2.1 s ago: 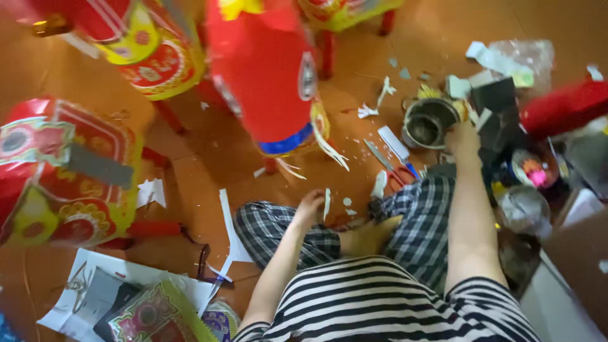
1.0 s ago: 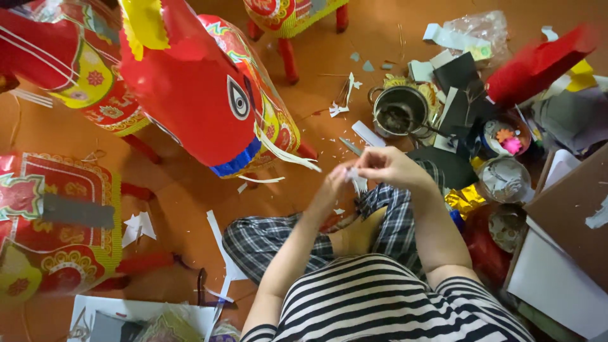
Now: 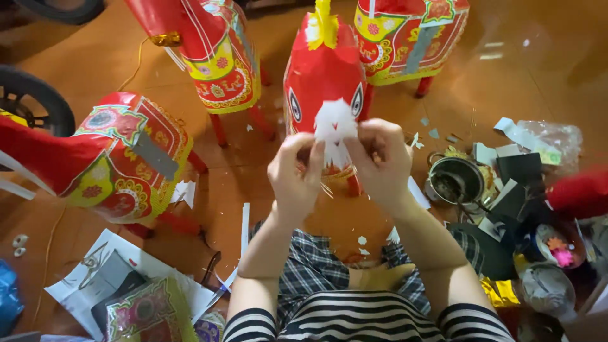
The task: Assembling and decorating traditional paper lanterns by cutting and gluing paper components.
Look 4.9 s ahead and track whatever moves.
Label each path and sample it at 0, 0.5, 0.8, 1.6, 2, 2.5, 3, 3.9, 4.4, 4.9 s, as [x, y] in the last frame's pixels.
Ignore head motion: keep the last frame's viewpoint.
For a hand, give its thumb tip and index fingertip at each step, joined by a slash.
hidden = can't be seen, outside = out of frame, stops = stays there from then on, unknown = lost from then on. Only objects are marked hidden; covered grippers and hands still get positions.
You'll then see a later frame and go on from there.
white fringed paper cutout: [335, 130] [323, 98] [324, 93] [330, 102] [327, 107] [328, 101] [328, 101] [328, 95] [328, 94] [303, 124]
left hand: [324, 142]/[317, 136] [306, 108]/[317, 89] [308, 104]/[317, 85] [314, 86]/[296, 54] [307, 93]/[292, 58] [307, 135]/[279, 92] [299, 129]/[298, 131] [307, 120]/[302, 127] [316, 123]/[278, 89] [310, 154]/[304, 120]
right hand: [351, 136]/[367, 121] [336, 108]/[331, 87] [337, 106]/[334, 88] [338, 92]/[362, 39] [332, 106]/[365, 43] [348, 131]/[378, 68] [355, 125]/[360, 119] [349, 124]/[357, 125] [353, 112]/[379, 76] [347, 140]/[342, 116]

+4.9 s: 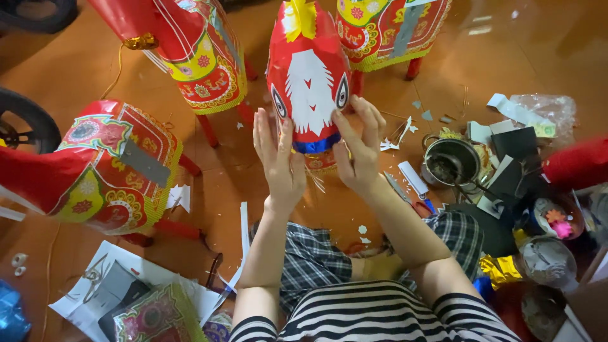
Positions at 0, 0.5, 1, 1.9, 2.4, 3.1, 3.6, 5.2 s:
blue and white pen: hidden hidden hidden hidden [473, 206] [486, 118] [404, 13] hidden
left hand: [299, 153]/[290, 119] [295, 174]/[280, 129] [301, 223]/[300, 217] [312, 235]/[307, 238] [318, 232]/[311, 235] [271, 169]/[287, 175] [289, 149]/[266, 115] [302, 138]/[275, 106]
right hand: [337, 137]/[330, 112] [388, 174]/[389, 170] [489, 243]/[493, 242] [446, 205]/[445, 205] [459, 212]/[461, 215] [478, 133]/[480, 114] [383, 25]/[398, 1] [249, 16]/[255, 12]

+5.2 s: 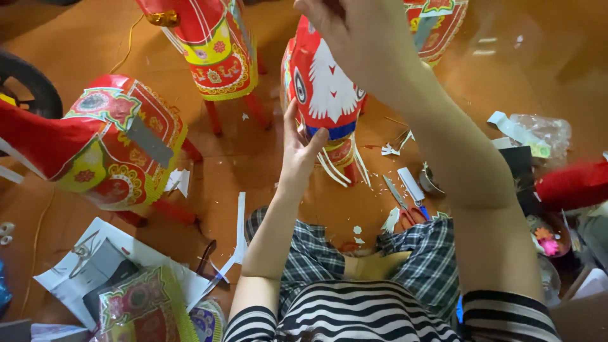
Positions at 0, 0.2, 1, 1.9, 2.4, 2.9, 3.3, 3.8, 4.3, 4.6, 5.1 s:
blue and white pen: hidden hidden [400, 64] [373, 198] stops
red and white paper triangle: hidden hidden hidden hidden hidden [219, 189] [223, 195] [242, 186] [243, 190] [239, 185] [255, 198]
white paper scrap: [178, 181] [178, 181] [178, 181] [178, 181] [175, 170] [224, 189] [233, 204] [240, 204] [248, 209] [242, 203] [245, 203]
left hand: [325, 133]/[299, 99] [327, 136]/[301, 101] [304, 175]/[273, 138] [216, 207]/[210, 206] [186, 180]/[179, 184] [235, 196]/[229, 198] [245, 198]/[213, 200] [232, 198]/[232, 195] [243, 192]/[230, 192] [237, 188]/[234, 190] [255, 201]/[257, 194]

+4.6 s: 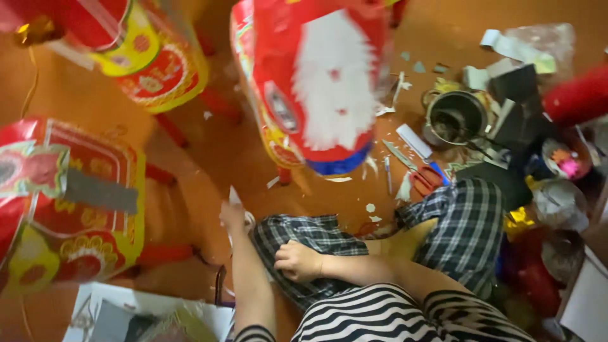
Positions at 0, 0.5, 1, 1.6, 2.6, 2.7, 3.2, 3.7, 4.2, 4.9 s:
red and white paper triangle: [235, 198] [260, 209] [312, 205] [350, 209] [372, 193] [371, 191] [366, 180] [354, 196] [371, 211] [358, 184]
red and white paper triangle: hidden hidden hidden hidden hidden hidden [384, 186] [396, 190] [394, 202] [390, 198]
white paper scrap: [247, 220] [252, 219] [257, 218] [264, 223] stops
left hand: [234, 201]/[231, 204] [260, 213]/[261, 205] [247, 207]/[234, 208] [348, 205]/[345, 196] [369, 182]/[363, 182] [369, 182]/[364, 181] [373, 185]/[366, 182] [354, 188]/[345, 178] [377, 197]/[372, 181] [359, 198]/[355, 185]
right hand: [283, 270]/[277, 268] [270, 212]/[266, 203] [321, 207]/[322, 203] [356, 203]/[355, 200] [374, 196]/[379, 196] [376, 194]/[380, 192] [371, 192]/[378, 179] [392, 189]/[393, 177] [381, 199]/[383, 196] [390, 178]/[393, 178]

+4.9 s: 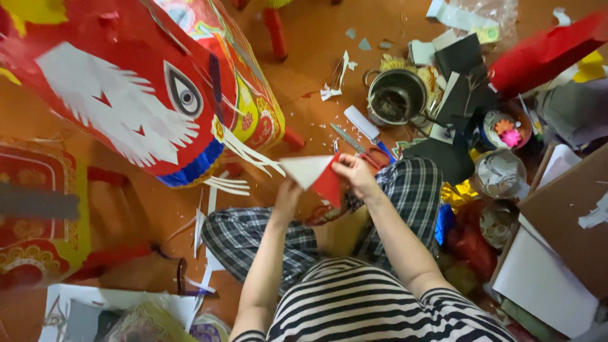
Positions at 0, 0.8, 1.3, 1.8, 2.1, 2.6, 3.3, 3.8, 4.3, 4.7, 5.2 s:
red and white paper triangle: [306, 170] [318, 156] [323, 173] [324, 203] [324, 194] [329, 183] [326, 185] [322, 208] [310, 199] hidden hidden
red and white paper triangle: [329, 185] [333, 178] [332, 148] [332, 148] [332, 148] [332, 148] [332, 148] [332, 148] [332, 148] [319, 159] [314, 179]
left hand: [306, 184]/[303, 172] [315, 169]/[319, 168] [319, 182]/[316, 170] [314, 219]/[327, 182] [328, 190]/[332, 195] [330, 187]/[329, 192] [322, 184]/[326, 191] [316, 206]/[318, 207] [308, 204]/[304, 200] [307, 194]/[291, 173] [308, 188]/[300, 191]
right hand: [330, 164]/[333, 163] [343, 162]/[349, 160] [342, 170]/[346, 165] [341, 184]/[339, 186] [340, 181]/[333, 167] [332, 169]/[332, 169] [328, 177]/[328, 174] [327, 183]/[331, 188] [327, 172]/[330, 165] [327, 177]/[329, 173] [330, 185]/[330, 182]

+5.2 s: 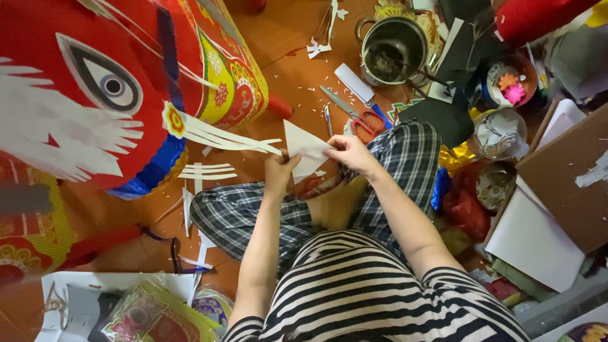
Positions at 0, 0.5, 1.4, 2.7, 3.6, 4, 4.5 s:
red and white paper triangle: [304, 150] [317, 163] [317, 159] [321, 165] [327, 160] [309, 153] [310, 187]
left hand: [301, 157]/[293, 161] [298, 164]/[304, 153] [310, 156]/[313, 150] [321, 151]/[323, 147] [314, 158]/[316, 156] [312, 150]/[310, 145] [310, 189]/[318, 156]
right hand: [325, 152]/[324, 149] [341, 143]/[338, 137] [342, 144]/[341, 150] [329, 133]/[330, 135] [335, 129]/[339, 134] [328, 143]/[329, 138] [331, 160]/[328, 164]

